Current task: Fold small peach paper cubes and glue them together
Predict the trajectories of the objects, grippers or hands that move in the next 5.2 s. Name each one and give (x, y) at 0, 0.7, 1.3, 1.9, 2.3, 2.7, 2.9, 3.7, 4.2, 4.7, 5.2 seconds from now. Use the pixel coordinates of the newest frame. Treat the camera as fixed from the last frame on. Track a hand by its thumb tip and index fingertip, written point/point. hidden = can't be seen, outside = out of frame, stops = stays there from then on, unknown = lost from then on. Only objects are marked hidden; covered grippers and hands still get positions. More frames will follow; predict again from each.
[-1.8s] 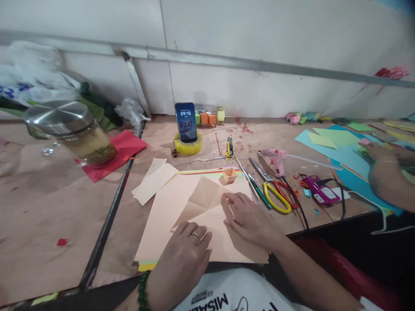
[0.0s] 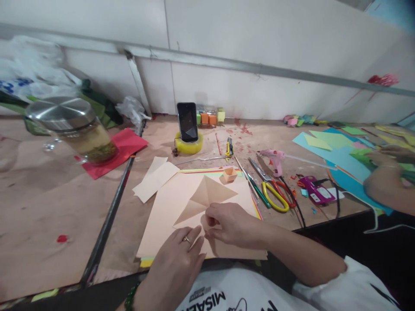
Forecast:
creased peach origami paper: (204, 202) (207, 206) (209, 205) (211, 210) (208, 208) (206, 206) stops
left hand: (199, 248)/(207, 239) (197, 247)/(206, 242) (210, 228)/(219, 225) (190, 224)/(201, 223) (200, 246)/(211, 238) (201, 248)/(212, 242) (199, 244)/(210, 236) (199, 248)/(211, 238) (192, 243)/(207, 232) (196, 244)/(213, 238) (193, 243)/(209, 239)
right hand: (212, 230)/(212, 231) (226, 220)/(231, 216) (243, 212)/(245, 212) (230, 235)/(221, 231) (230, 228)/(225, 233) (216, 214)/(222, 217) stops

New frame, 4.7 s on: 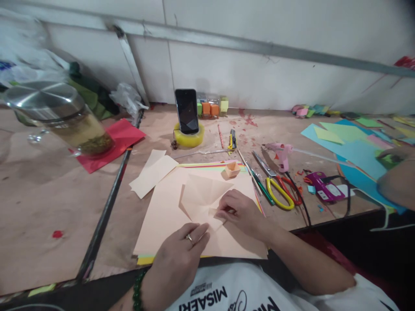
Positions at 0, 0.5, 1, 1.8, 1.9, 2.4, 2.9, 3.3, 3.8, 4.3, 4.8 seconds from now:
left hand: (194, 244)/(212, 237) (191, 242)/(208, 238) (193, 244)/(213, 230) (194, 245)/(212, 229) (195, 246)/(213, 229) (196, 246)/(214, 230) (197, 247)/(214, 232) (193, 252)/(211, 239) (191, 253)/(208, 246) (191, 252)/(209, 247) (193, 252)/(209, 254)
right hand: (216, 211)/(223, 215) (216, 210)/(223, 214) (217, 209)/(222, 214) (216, 209)/(223, 214) (216, 209)/(223, 214) (215, 223)/(215, 207) (240, 204)/(231, 194) (217, 230)/(219, 231) (228, 220)/(231, 218) (216, 226)/(221, 228) (241, 207)/(240, 207)

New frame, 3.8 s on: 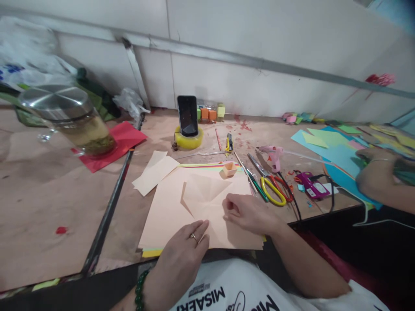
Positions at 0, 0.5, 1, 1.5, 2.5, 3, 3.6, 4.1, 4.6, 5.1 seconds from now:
creased peach origami paper: (206, 202) (206, 203) (209, 203) (210, 201) (211, 204) (211, 199) (211, 209) (206, 205) (202, 203) (201, 202)
left hand: (193, 245)/(208, 239) (193, 244)/(209, 240) (195, 244)/(209, 246) (211, 245)/(218, 227) (210, 245)/(216, 233) (209, 225)/(214, 224) (186, 214)/(198, 210) (199, 234)/(207, 227) (196, 233)/(208, 222) (200, 233)/(209, 226)
right hand: (227, 215)/(230, 213) (216, 220)/(221, 222) (238, 203)/(237, 204) (237, 199)/(238, 203) (239, 203)/(236, 199) (240, 206)/(236, 196) (229, 218)/(225, 220) (219, 211)/(219, 213) (210, 205)/(213, 205) (208, 206)/(213, 206)

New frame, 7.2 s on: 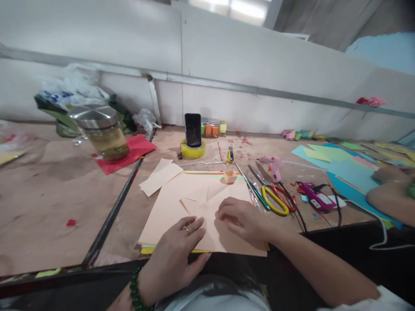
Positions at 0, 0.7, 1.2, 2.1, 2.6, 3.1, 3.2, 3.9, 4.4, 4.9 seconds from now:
creased peach origami paper: (204, 206) (200, 207) (200, 207) (203, 208) (206, 202) (212, 202) (212, 206) (203, 211) stops
left hand: (202, 249)/(209, 232) (202, 243)/(203, 247) (201, 247)/(211, 230) (201, 247)/(210, 233) (206, 226)/(209, 223) (195, 215)/(203, 217) (191, 212)/(200, 213) (200, 240)/(209, 238) (196, 241)/(204, 246) (196, 243)/(207, 241)
right hand: (224, 221)/(219, 223) (205, 227)/(214, 216) (207, 227)/(216, 216) (223, 212)/(232, 211) (236, 203)/(243, 207) (241, 202)/(233, 197) (237, 207)/(230, 208) (219, 218)/(216, 220) (213, 214)/(213, 215) (222, 226)/(216, 229)

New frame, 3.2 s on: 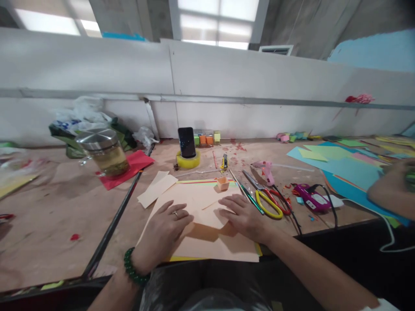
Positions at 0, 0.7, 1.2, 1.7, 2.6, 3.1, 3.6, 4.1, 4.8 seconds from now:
creased peach origami paper: (204, 213) (194, 219) stops
left hand: (183, 220)/(192, 221) (192, 248)/(200, 245) (187, 249)/(195, 253) (188, 250)/(198, 248) (188, 252)/(200, 246) (189, 251)/(200, 248) (191, 255)/(201, 250) (196, 258)/(205, 241) (196, 256)/(205, 244)
right hand: (228, 213)/(221, 214) (211, 225)/(208, 227) (206, 221)/(205, 223) (214, 233)/(208, 237) (200, 224)/(204, 222) (200, 224)/(205, 222) (200, 223)/(205, 222) (202, 222)/(203, 218) (218, 219)/(207, 206)

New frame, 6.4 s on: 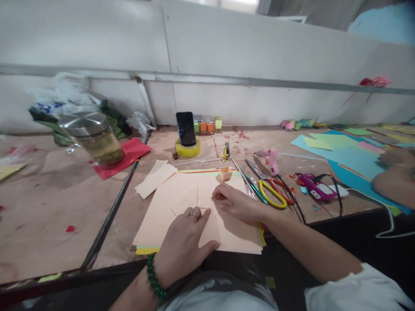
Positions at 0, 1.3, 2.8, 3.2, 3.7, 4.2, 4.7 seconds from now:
creased peach origami paper: (196, 205) (197, 209) (194, 210) (196, 209) (196, 208) (196, 160) (189, 168)
left hand: (214, 240)/(212, 214) (198, 255)/(205, 235) (196, 254)/(202, 236) (196, 253)/(203, 231) (194, 235)/(202, 231) (177, 163)/(189, 163) (182, 172)/(183, 156)
right hand: (221, 204)/(215, 201) (226, 215)/(220, 216) (203, 234)/(202, 190) (217, 217)/(211, 188) (218, 216)/(210, 216) (200, 166)/(196, 157) (199, 169)/(194, 167)

